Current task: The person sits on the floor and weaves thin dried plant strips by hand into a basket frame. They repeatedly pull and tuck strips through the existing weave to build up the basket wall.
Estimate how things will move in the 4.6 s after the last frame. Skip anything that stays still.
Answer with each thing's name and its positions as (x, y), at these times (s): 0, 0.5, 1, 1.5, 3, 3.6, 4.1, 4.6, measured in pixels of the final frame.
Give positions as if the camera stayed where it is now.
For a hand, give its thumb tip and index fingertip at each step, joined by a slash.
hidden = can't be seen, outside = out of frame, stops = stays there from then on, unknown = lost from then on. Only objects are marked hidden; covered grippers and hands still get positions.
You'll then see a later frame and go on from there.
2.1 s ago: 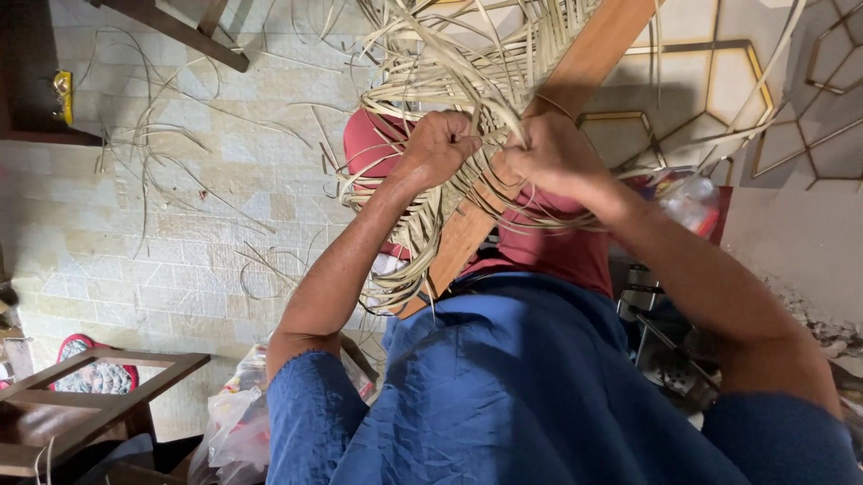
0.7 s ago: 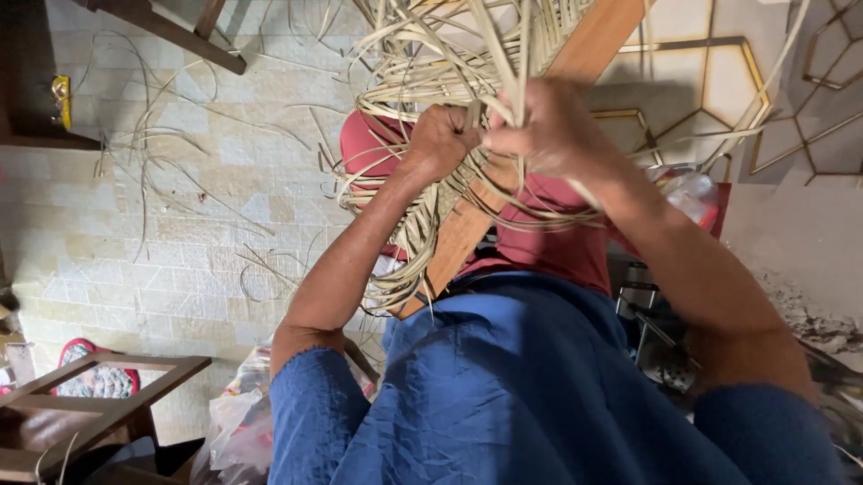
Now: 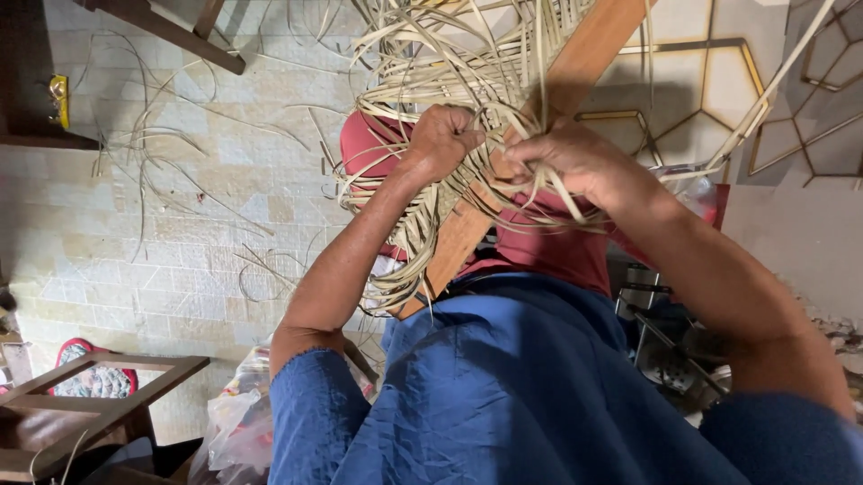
left hand: (487, 138)/(466, 146) (479, 135)/(454, 140) (484, 131)/(462, 145) (479, 134)/(462, 145) (492, 134)/(487, 140) (491, 135)/(484, 140) (490, 138)/(480, 141) (495, 128)/(488, 136)
right hand: (508, 153)/(512, 155) (496, 100)/(500, 100) (499, 125)/(509, 121) (508, 122)/(507, 131) (520, 164)/(538, 154) (509, 148)/(512, 138) (509, 115)/(504, 107) (493, 105)/(502, 113)

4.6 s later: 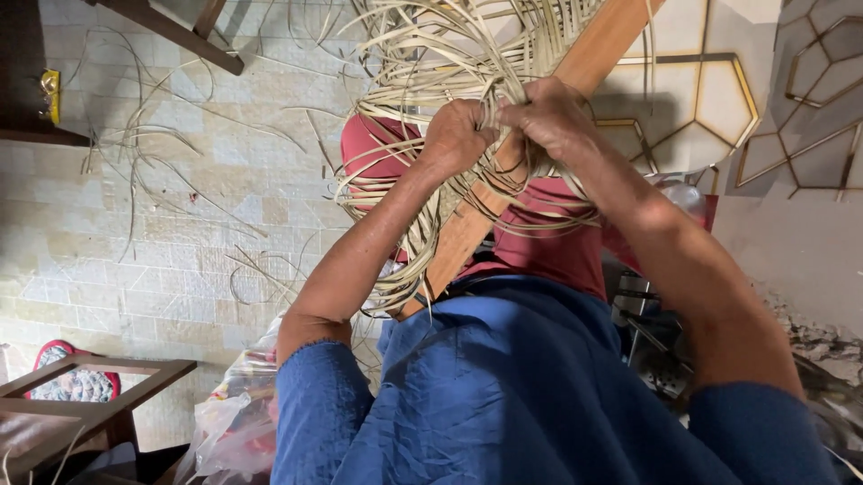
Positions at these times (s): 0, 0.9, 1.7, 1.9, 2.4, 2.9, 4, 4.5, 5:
woven panel of dried plant strips: (475, 119) (481, 118) stops
left hand: (498, 134)/(491, 141) (507, 129)/(489, 138) outside unknown
right hand: (498, 111)/(506, 119) (652, 133)/(852, 50) (538, 210)/(546, 214) (592, 192)/(590, 209) (523, 122)/(518, 129) (506, 132)/(505, 135) (533, 108)/(526, 109) (532, 104)/(525, 105) (528, 104)/(518, 98)

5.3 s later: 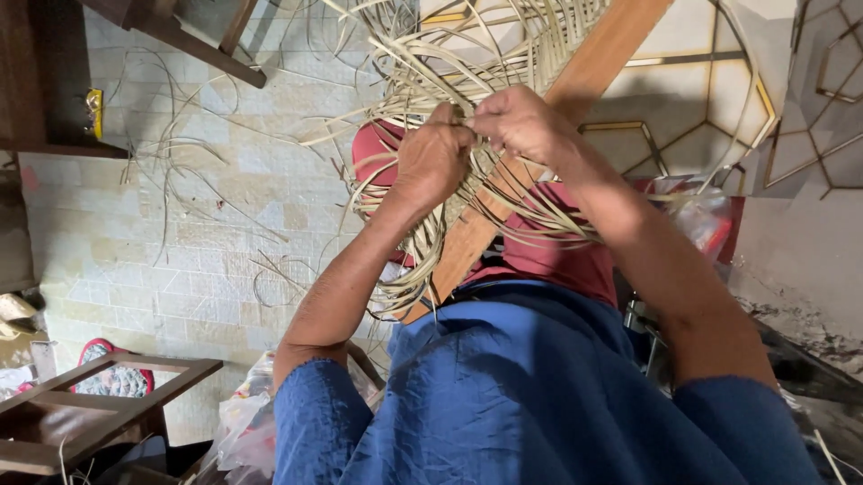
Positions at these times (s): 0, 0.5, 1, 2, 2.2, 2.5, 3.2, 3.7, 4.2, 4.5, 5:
left hand: (452, 147)/(480, 153) (473, 147)/(474, 152) (479, 145)/(473, 151) (468, 149)/(467, 162) (479, 144)/(472, 156) (484, 145)/(475, 155) (484, 148)/(469, 155) (484, 141)/(468, 155) (493, 141)/(477, 157) stops
right hand: (474, 122)/(482, 136) (492, 173)/(494, 176) (486, 157)/(490, 162) (488, 136)/(493, 141) (497, 170)/(505, 174) (488, 163)/(501, 159) (497, 135)/(496, 135) (490, 126)/(499, 129) (496, 171)/(514, 163) (492, 147)/(497, 161) (509, 131)/(499, 128)

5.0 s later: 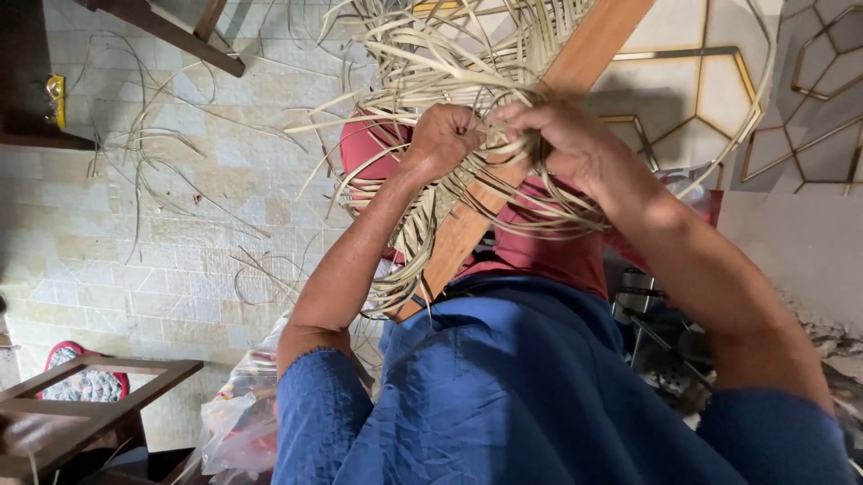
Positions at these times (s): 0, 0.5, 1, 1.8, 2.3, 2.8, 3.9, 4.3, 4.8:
woven panel of dried plant strips: (472, 119) (473, 118) (472, 117) (475, 114) (476, 115) (476, 114) (481, 115) (490, 118) (495, 120)
left hand: (484, 137)/(477, 143) (484, 136)/(462, 143) (488, 135)/(478, 148) (494, 135)/(478, 140) (491, 135)/(478, 135) (499, 124)/(486, 124) (524, 133)/(506, 140) (520, 129)/(509, 122) outside/(449, 7)
right hand: (504, 124)/(493, 121) (495, 109)/(500, 118) (491, 132)/(506, 145) (516, 132)/(526, 116) (506, 80)/(499, 75) (495, 107)/(508, 99) (775, 99)/(836, 96) (537, 180)/(565, 139) (571, 216)/(582, 231)

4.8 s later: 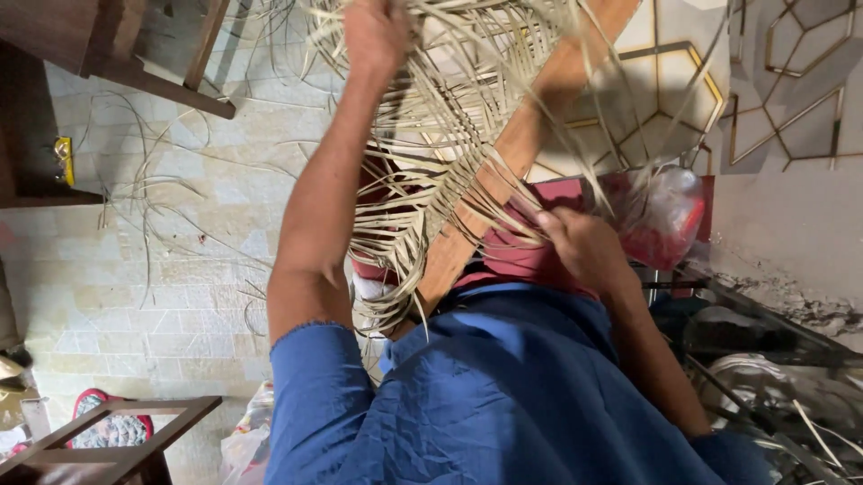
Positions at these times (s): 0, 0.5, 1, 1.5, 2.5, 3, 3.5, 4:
left hand: (391, 27)/(405, 37) outside/(299, 12) (473, 167)/(452, 167) (466, 162)/(447, 158) (404, 106)/(407, 110) (487, 140)/(487, 137) (448, 162)/(450, 165) (447, 159)/(452, 166)
right hand: (546, 222)/(559, 235) (643, 178)/(642, 195) (495, 128)/(502, 149) (484, 133)/(494, 138) (509, 164)/(501, 158) (506, 166)/(511, 156) (498, 166)/(498, 135) (495, 162)/(494, 138)

